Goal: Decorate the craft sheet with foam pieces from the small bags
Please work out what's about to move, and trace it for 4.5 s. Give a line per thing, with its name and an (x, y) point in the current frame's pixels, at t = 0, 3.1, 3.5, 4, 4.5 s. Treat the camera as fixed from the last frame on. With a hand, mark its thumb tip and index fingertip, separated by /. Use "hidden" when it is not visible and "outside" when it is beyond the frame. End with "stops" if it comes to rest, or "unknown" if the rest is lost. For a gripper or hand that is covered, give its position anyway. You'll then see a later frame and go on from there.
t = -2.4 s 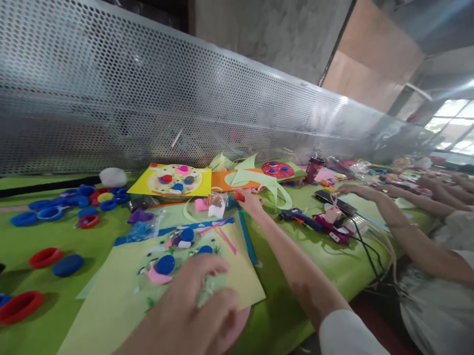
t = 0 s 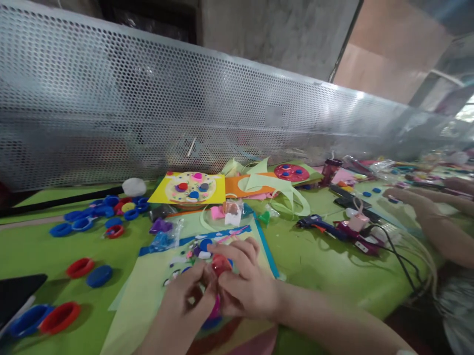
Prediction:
small clear bag of red foam clay: (220, 265) (229, 246) (227, 245) (227, 241) (224, 249)
left hand: (216, 276)/(212, 295) (211, 258)/(168, 220) (210, 265)/(190, 224) (207, 261)/(179, 219) unknown
right hand: (222, 283)/(229, 287) (224, 269)/(224, 244) (223, 261)/(223, 247) (223, 258)/(226, 239) (218, 271)/(222, 241)

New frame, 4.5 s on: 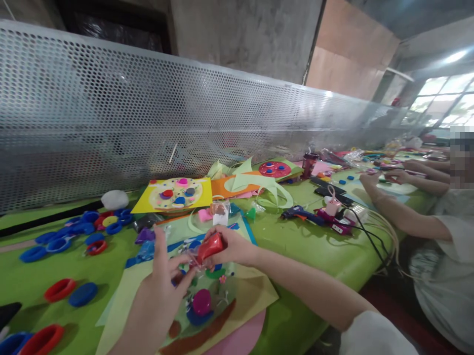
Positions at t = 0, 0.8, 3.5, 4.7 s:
small clear bag of red foam clay: (210, 248) (213, 238) (226, 294) (229, 266)
right hand: (205, 269)/(208, 241) (211, 254)/(212, 231) (210, 272)/(213, 278) (219, 246)/(218, 248)

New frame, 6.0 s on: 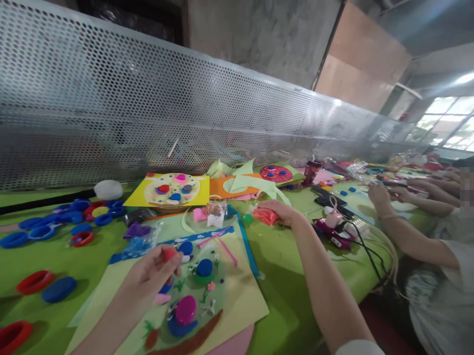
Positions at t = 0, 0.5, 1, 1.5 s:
small clear bag of red foam clay: (264, 215) (367, 177) hidden hidden
small piece of red foam clay: (169, 254) (180, 257) (175, 261) (176, 261)
left hand: (183, 249)/(177, 261) (188, 254)/(188, 247) (184, 250)/(185, 257) (184, 257)/(185, 255)
right hand: (255, 207)/(251, 208) (330, 176)/(319, 168) (276, 184)/(275, 179) (247, 200)/(245, 193)

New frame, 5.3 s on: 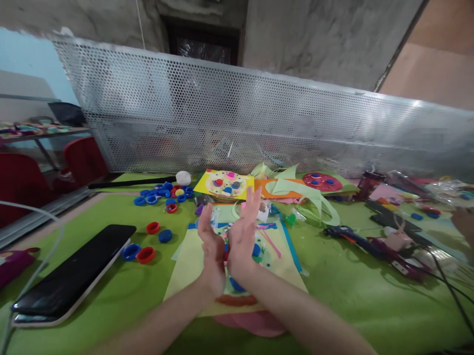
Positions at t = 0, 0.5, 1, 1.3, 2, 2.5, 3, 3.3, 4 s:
small piece of red foam clay: hidden (228, 256) (226, 255) (225, 254) (223, 249) (211, 236) (215, 239) (218, 243) (230, 225)

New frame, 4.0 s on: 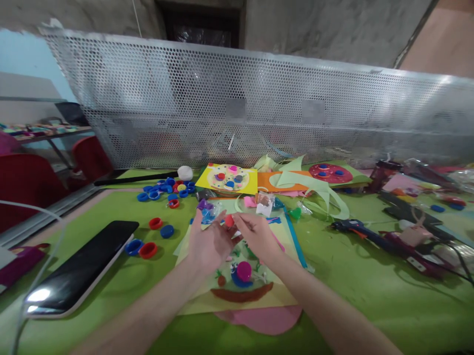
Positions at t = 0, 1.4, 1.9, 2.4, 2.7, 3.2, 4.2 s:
left hand: (204, 211)/(224, 214) (201, 253)/(214, 213) (220, 228)/(240, 215) (219, 233)/(229, 220) (198, 229)/(221, 211) (217, 238)/(230, 221) (211, 237)/(232, 223)
right hand: (234, 217)/(226, 228) (196, 276)/(192, 226) (210, 265)/(215, 216) (228, 265)/(244, 213) (237, 259)/(257, 206) (233, 279)/(240, 213) (232, 254)/(256, 205)

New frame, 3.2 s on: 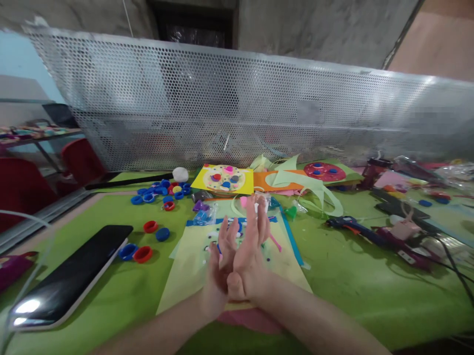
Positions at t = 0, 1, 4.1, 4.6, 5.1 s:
small piece of red foam clay: hidden hidden (229, 266) (230, 269) (212, 246)
left hand: (213, 238)/(226, 221) (207, 238)/(228, 223) (216, 228)/(238, 224) (217, 228)/(239, 223) (202, 220)/(226, 217)
right hand: (228, 278)/(234, 213) (228, 253)/(251, 203) (245, 222)/(229, 199) (237, 231)/(223, 199) (203, 257)/(201, 226)

